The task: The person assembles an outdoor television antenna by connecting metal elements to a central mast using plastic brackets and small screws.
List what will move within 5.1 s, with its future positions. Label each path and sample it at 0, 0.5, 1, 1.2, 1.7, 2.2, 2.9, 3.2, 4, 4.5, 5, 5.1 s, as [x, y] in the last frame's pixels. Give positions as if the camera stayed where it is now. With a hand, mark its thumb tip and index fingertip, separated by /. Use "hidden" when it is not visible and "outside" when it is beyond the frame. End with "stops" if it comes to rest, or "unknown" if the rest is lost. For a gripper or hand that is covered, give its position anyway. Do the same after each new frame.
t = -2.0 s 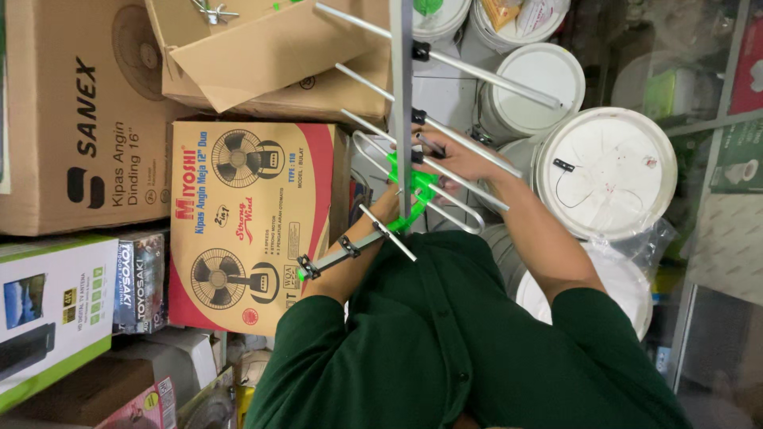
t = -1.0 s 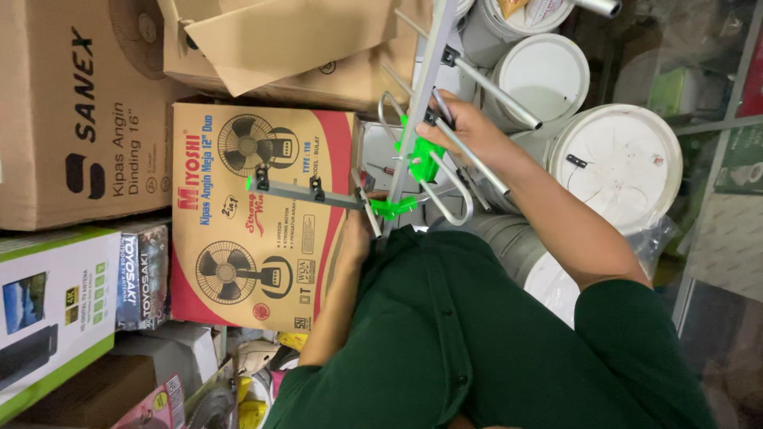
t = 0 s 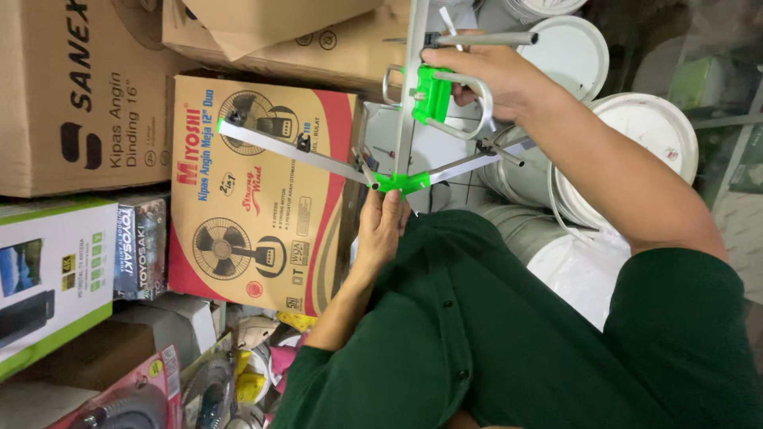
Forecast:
aluminium TV antenna with green fittings: [415, 95] [402, 90] [400, 90] [392, 99] stops
short aluminium tube: [452, 31] [594, 45] [552, 116] [545, 124] [541, 125] [596, 131] [560, 89] [553, 98] [539, 115] [539, 117] [543, 128] [542, 130]
left hand: [393, 190]/[402, 191] [385, 188]/[401, 187] [381, 170]/[386, 160] [401, 200]/[393, 196] [490, 133]/[507, 121] [492, 130]/[508, 116] [498, 131]/[511, 118] [496, 131]/[511, 118] [493, 135]/[502, 122] [499, 134]/[507, 121] stops
right hand: [429, 56]/[429, 63] [603, 14]/[578, 49] [519, 135]/[515, 125] [513, 141]/[511, 131] [525, 134]/[529, 111] [587, 117]/[579, 110] [541, 94]/[542, 92] [534, 103]/[535, 97] [516, 116]/[518, 105] [515, 139]/[521, 108] stops

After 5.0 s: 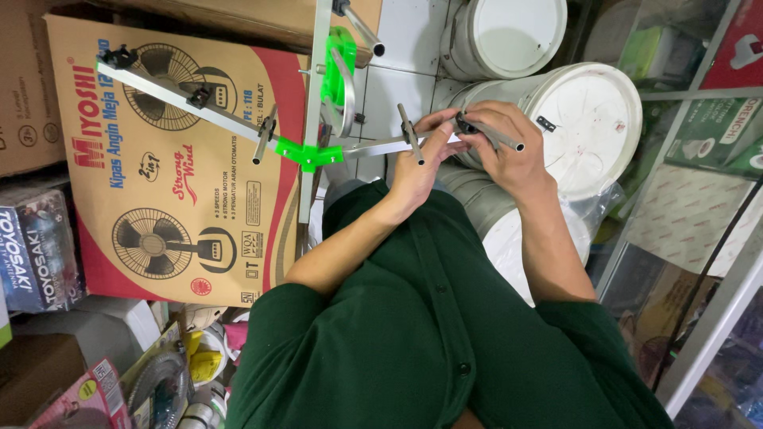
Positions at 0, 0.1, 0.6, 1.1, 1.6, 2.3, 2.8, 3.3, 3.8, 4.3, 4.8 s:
short aluminium tube: [491, 133] [491, 135] [489, 143] [490, 148] [491, 148] [488, 144] [486, 142] [485, 142] [481, 152] [481, 146] [481, 156]
right hand: [463, 135]/[471, 116] [463, 135]/[471, 116] [471, 149]/[491, 124] [479, 154]/[504, 134] [486, 150]/[497, 149] [483, 149]/[497, 141] [482, 144]/[499, 142] [479, 142]/[495, 139] [482, 156]/[493, 158] [477, 156]/[487, 148] [513, 187]/[477, 161]

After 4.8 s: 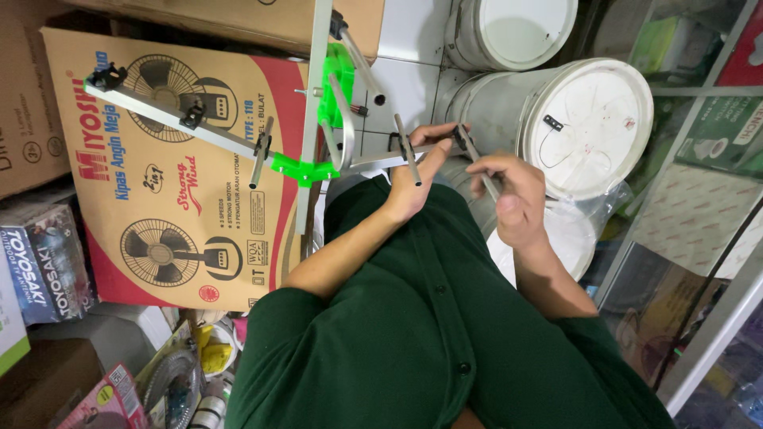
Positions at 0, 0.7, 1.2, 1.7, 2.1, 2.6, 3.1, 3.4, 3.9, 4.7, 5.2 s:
aluminium TV antenna with green fittings: [325, 91] [326, 91] [322, 83] [322, 86] [304, 87] [269, 91] [231, 104] [265, 103] [277, 109] [278, 109] [268, 124]
short aluminium tube: [479, 164] [486, 165] [479, 160] [482, 158] [467, 176] [352, 171] [300, 158] [311, 173] [313, 191] [323, 222] [289, 201]
left hand: [447, 144]/[453, 129] [448, 145]/[456, 127] [445, 145]/[451, 127] [445, 145]/[450, 126] [441, 154]/[448, 136] [395, 219]/[402, 217] [270, 237]/[254, 195] [322, 194]/[274, 194] [290, 205]/[291, 199] [296, 232]/[271, 212] [124, 255]/[224, 210]
right hand: [511, 198]/[475, 168] [512, 208]/[480, 150] [509, 206]/[490, 111] [513, 200]/[486, 114] [481, 206]/[462, 132] [408, 187]/[409, 147] [363, 194]/[369, 122] [383, 198]/[329, 130] [358, 199]/[324, 186] [353, 206]/[319, 188] [362, 206]/[321, 195]

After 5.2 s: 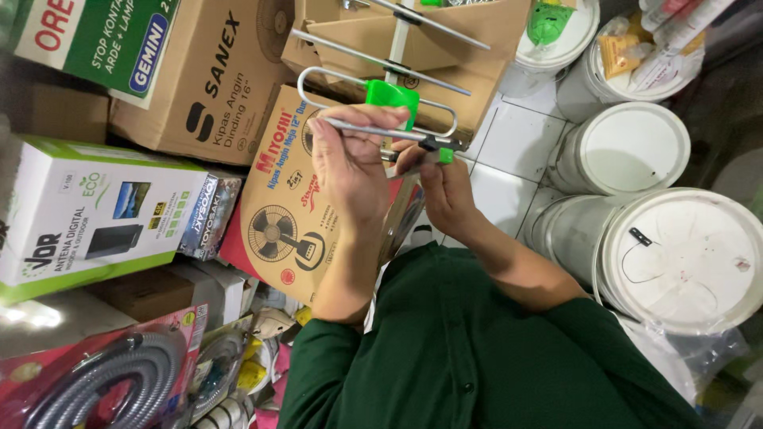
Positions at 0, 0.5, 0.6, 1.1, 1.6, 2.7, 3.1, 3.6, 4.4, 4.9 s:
short aluminium tube: [389, 132] [371, 144] [372, 144] [378, 147] [380, 142] [379, 143] [376, 147] [382, 147] [382, 143] [387, 142]
left hand: [306, 128]/[357, 124] [300, 136]/[352, 137] [300, 134]/[354, 138] [297, 128]/[339, 152] [351, 139]/[374, 131] [357, 143]/[378, 134] [350, 145]/[366, 130] [333, 144]/[355, 135] [332, 137]/[355, 124] [338, 134]/[360, 126]
right hand: [427, 162]/[403, 165] [412, 172]/[399, 172] [412, 172]/[400, 170] [418, 174]/[397, 176] [425, 169]/[400, 172] [415, 176]/[397, 178] stops

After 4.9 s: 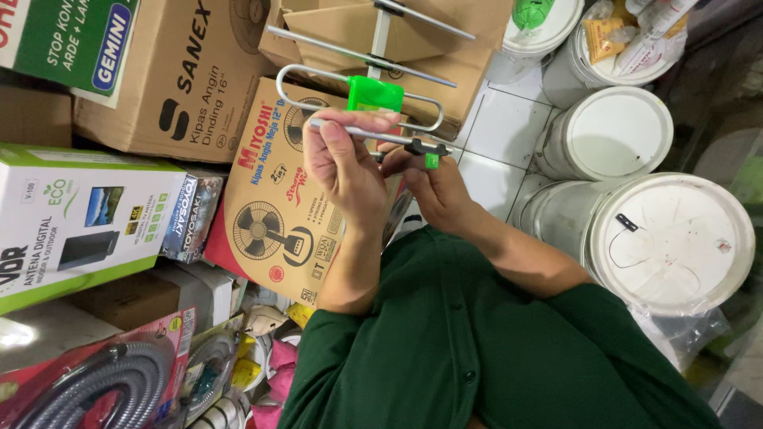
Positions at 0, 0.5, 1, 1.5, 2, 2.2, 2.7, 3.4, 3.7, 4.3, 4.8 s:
aluminium TV antenna with green fittings: [374, 97] [375, 98] [376, 98] [374, 100] [374, 102] [373, 100] [381, 99] [386, 106] [380, 111] [356, 99] [358, 92]
short aluminium tube: [377, 136] [381, 137] [379, 134] [377, 138] [381, 138] [383, 136] [394, 136] [410, 144] [417, 151] [390, 156] [379, 142]
left hand: [325, 129]/[348, 120] [347, 136]/[350, 111] [351, 129]/[361, 116] [351, 135]/[366, 125] [322, 128]/[343, 118] [324, 128]/[345, 118] [338, 129]/[359, 115] [450, 177]/[422, 130] [449, 172]/[432, 138] [456, 173]/[433, 161] [448, 161]/[424, 160]
right hand: [405, 170]/[385, 165] [410, 169]/[390, 170] [408, 167]/[388, 162] [403, 173]/[386, 164] [409, 167]/[390, 168] [411, 166]/[391, 163] [423, 166]/[399, 167] [451, 179]/[433, 128] [476, 175]/[456, 146] [357, 158]/[312, 144] [363, 142]/[306, 128]

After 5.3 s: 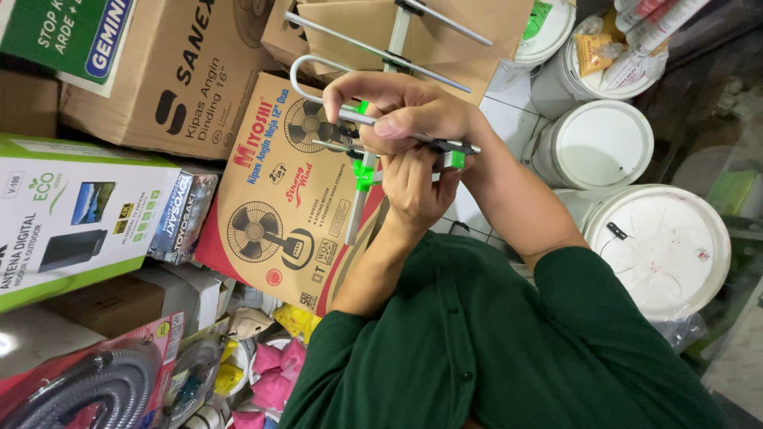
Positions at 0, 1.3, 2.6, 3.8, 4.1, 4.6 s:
aluminium TV antenna with green fittings: [379, 86] [400, 104] [417, 121] [457, 176] [460, 149] [443, 63]
short aluminium tube: [409, 131] [429, 147] [468, 174] [615, 256] [640, 175] [630, 40]
left hand: [464, 158]/[440, 152] [414, 196]/[459, 181] [386, 55]/[413, 72] [451, 94]/[453, 102] [462, 100]/[454, 93] [411, 23]/[413, 21]
right hand: [385, 132]/[335, 120] [467, 179]/[471, 142] [503, 201]/[492, 162] [622, 243]/[600, 216] [639, 148]/[625, 114] [645, 99]/[625, 24]

